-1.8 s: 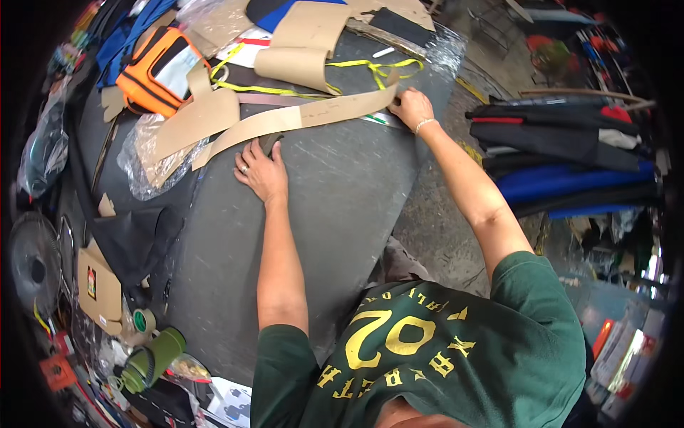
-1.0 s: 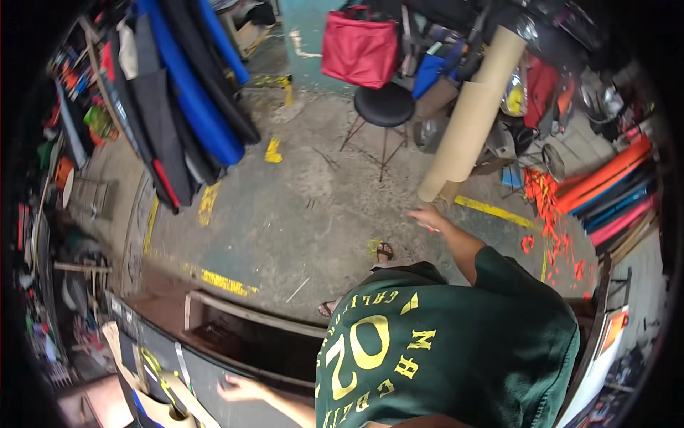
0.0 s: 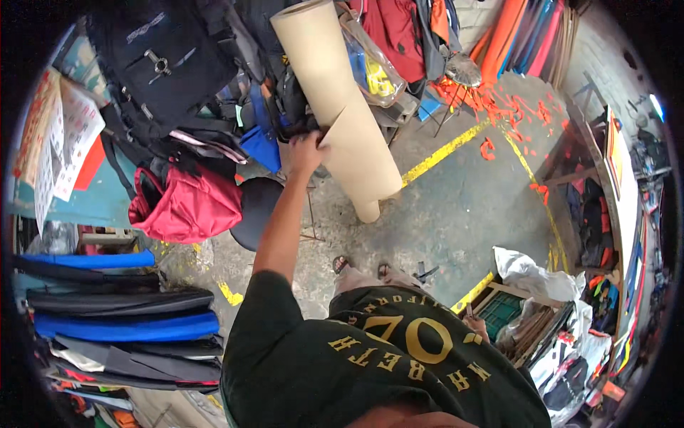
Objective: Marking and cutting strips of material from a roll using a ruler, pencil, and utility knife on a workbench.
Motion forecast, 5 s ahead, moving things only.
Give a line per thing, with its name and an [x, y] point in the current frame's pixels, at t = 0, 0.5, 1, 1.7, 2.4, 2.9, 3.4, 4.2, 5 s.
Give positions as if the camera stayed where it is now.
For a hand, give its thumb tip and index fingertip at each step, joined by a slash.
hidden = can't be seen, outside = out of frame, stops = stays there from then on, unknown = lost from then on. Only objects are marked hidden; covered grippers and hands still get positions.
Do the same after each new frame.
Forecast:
large roll of tan paper: [340, 107] [321, 106] [339, 107] [345, 179] [315, 111] [289, 98] [288, 100] [292, 112] [304, 109]
silver utility knife: [469, 311] [418, 131] [253, 31] [289, 131] [308, 130] [316, 130] [296, 126] [313, 152] [319, 215]
left hand: [335, 146]/[323, 139] [309, 210]/[303, 212] [368, 249]/[362, 259] [352, 359]/[353, 365] [262, 358]/[254, 358] [243, 350]/[236, 349] [229, 346]/[222, 344] [229, 354]/[222, 355] [241, 349]/[232, 348]
right hand: [466, 316]/[468, 322] [416, 137]/[418, 128] [279, 32]/[273, 31] [312, 125]/[295, 102] [246, 22]/[240, 4] [319, 132]/[311, 124] [304, 129]/[300, 123] [313, 153]/[314, 152] [295, 199]/[297, 202]

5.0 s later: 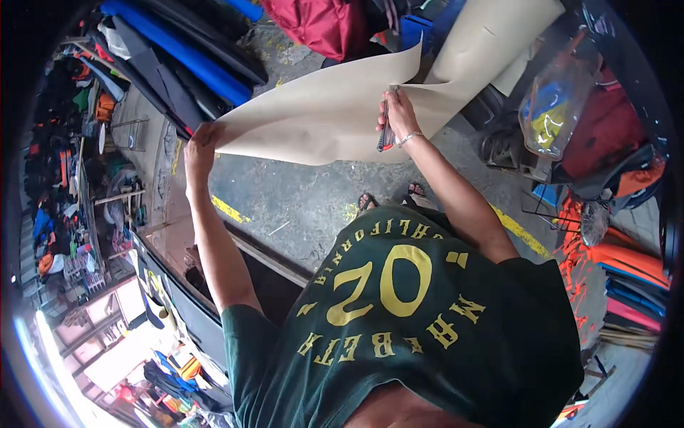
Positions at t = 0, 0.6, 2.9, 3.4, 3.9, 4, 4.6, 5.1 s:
large roll of tan paper: [481, 59] [465, 53] [441, 123] [415, 98] [406, 108] [396, 108] [443, 114] [360, 88]
wide tan paper strip: hidden [261, 108] [337, 196] [356, 139] [358, 147] [348, 127] [351, 128] [360, 128]
silver utility knife: [387, 123] [285, 157] hidden hidden hidden hidden hidden [386, 59]
left hand: [223, 130]/[220, 122] [231, 121]/[226, 118] [364, 157]/[360, 153] [411, 171]/[404, 157] [382, 175]/[381, 171] [380, 160]/[379, 157] [385, 181]/[386, 175] [356, 142]/[359, 136]
right hand: [389, 93]/[388, 97] [273, 126]/[274, 129] [525, 20]/[548, 29] outside [371, 6]/outside [397, 4]/outside [550, 30]/[550, 17] [383, 77]/[383, 36]

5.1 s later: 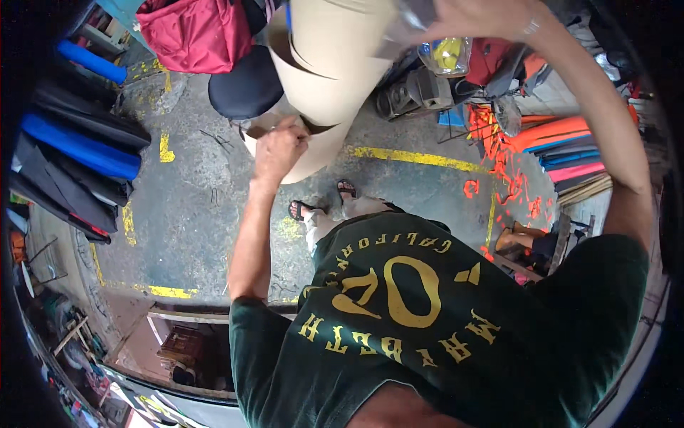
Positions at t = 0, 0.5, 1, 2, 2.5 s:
large roll of tan paper: [326, 70] [394, 58] [421, 51] [402, 27] [384, 25]
wide tan paper strip: [305, 127] [308, 126] [317, 89] [293, 122] [304, 114]
silver utility knife: [411, 19] [455, 4] outside [470, 2] hidden
left hand: [308, 141]/[308, 135] [356, 131]/[353, 130] [373, 106]/[371, 105] [378, 110]/[377, 107] [295, 135]/[284, 119]
right hand: [411, 35]/outside outside [487, 10]/outside outside outside

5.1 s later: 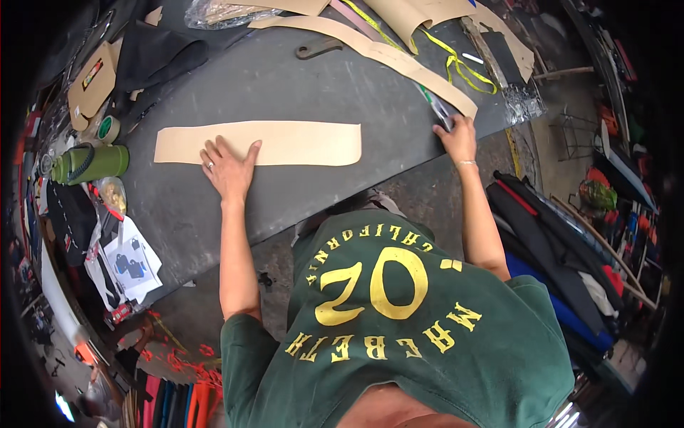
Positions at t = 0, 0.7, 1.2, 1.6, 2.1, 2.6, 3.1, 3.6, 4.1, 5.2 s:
wide tan paper strip: [262, 142] [265, 141] [256, 147] [260, 150] [253, 158] stops
silver utility knife: [441, 114] [554, 89] [461, 104] [368, 131] [380, 146] [379, 146] [380, 142] [379, 118] [181, 130] [188, 132]
long steel ruler: [369, 29] [474, 47] [488, 67] [258, 121] [260, 144] [261, 139] [266, 136] [264, 135] [251, 136] [258, 137]
left hand: [261, 147]/[220, 137] [255, 149]/[214, 135] [259, 145]/[217, 136] [255, 150]/[227, 153] [240, 141]/[193, 145] [231, 140]/[182, 143] [233, 139]/[184, 141] [246, 137]/[189, 139] [262, 137]/[204, 134] [265, 136]/[208, 133]
right hand: [436, 127]/[451, 120] [545, 100]/[543, 86] [607, 145]/[603, 112] [368, 138]/[364, 116] [388, 152]/[378, 132] [384, 147]/[378, 134] [386, 148]/[381, 135] [385, 128]/[382, 108] [197, 128]/[182, 116] [203, 131]/[190, 120]

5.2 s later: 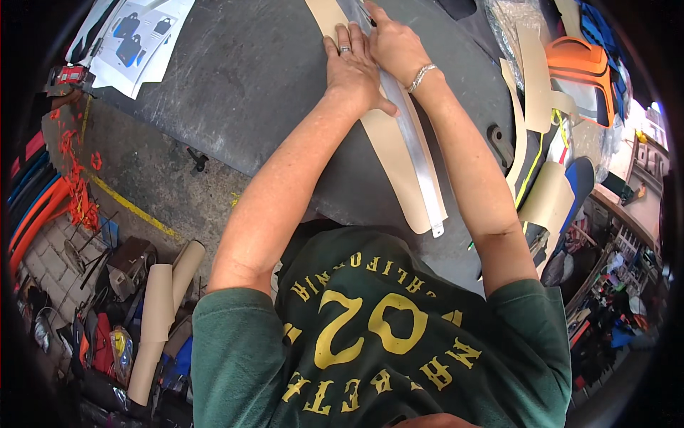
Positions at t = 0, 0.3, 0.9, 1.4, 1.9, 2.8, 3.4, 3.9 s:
thin tan paper offcut: hidden hidden hidden hidden hidden [417, 136] [480, 166] hidden
silver utility knife: [367, 15] [389, 57] [426, 145] [422, 136] [434, 183] [472, 231] stops
long steel ruler: [404, 120] [409, 135] [408, 133] [409, 126] [409, 144] [435, 118] stops
left hand: [392, 111]/[366, 36] [391, 106]/[366, 34] [390, 101]/[371, 44] [417, 168]/[405, 123] [412, 168]/[400, 120] [400, 127]/[419, 109] [465, 135]/[464, 127] [565, 69]/[562, 60]
right hand: [372, 33]/[377, 8] [401, 77]/[397, 46] [434, 159]/[432, 128] [427, 148]/[426, 116] [435, 195]/[437, 166] [439, 202]/[448, 187] [471, 230]/[483, 224] [456, 252]/[460, 247]

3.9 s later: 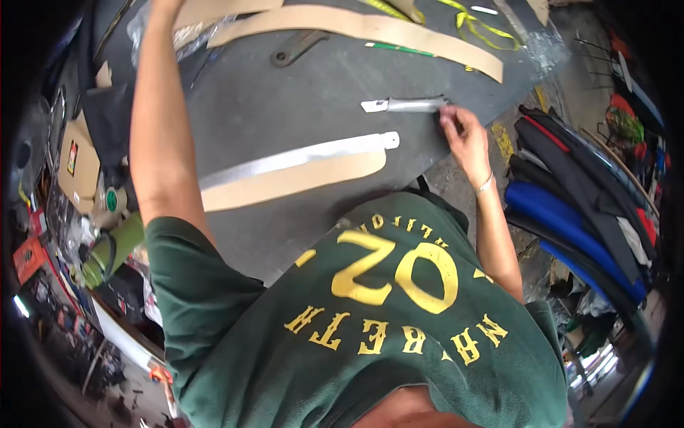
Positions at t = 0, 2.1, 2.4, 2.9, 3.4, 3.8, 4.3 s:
wide tan paper strip: [286, 182] [215, 183] [222, 176] [210, 174] [210, 180] stops
green pencil: [400, 48] outside [341, 64] [429, 1] outside hidden outside
yellow measuring tape: [470, 21] [470, 21] [470, 21] [470, 21] [470, 21] [470, 21] outside
left hand: outside [191, 190]/[179, 189] [197, 178]/[183, 172] [262, 193]/[224, 181] [264, 204]/[228, 183] [266, 207]/[229, 186] [272, 204]/[242, 185]
right hand: [451, 118]/[450, 108] outside [354, 68]/[357, 65] [434, 9]/[429, 9] outside unknown

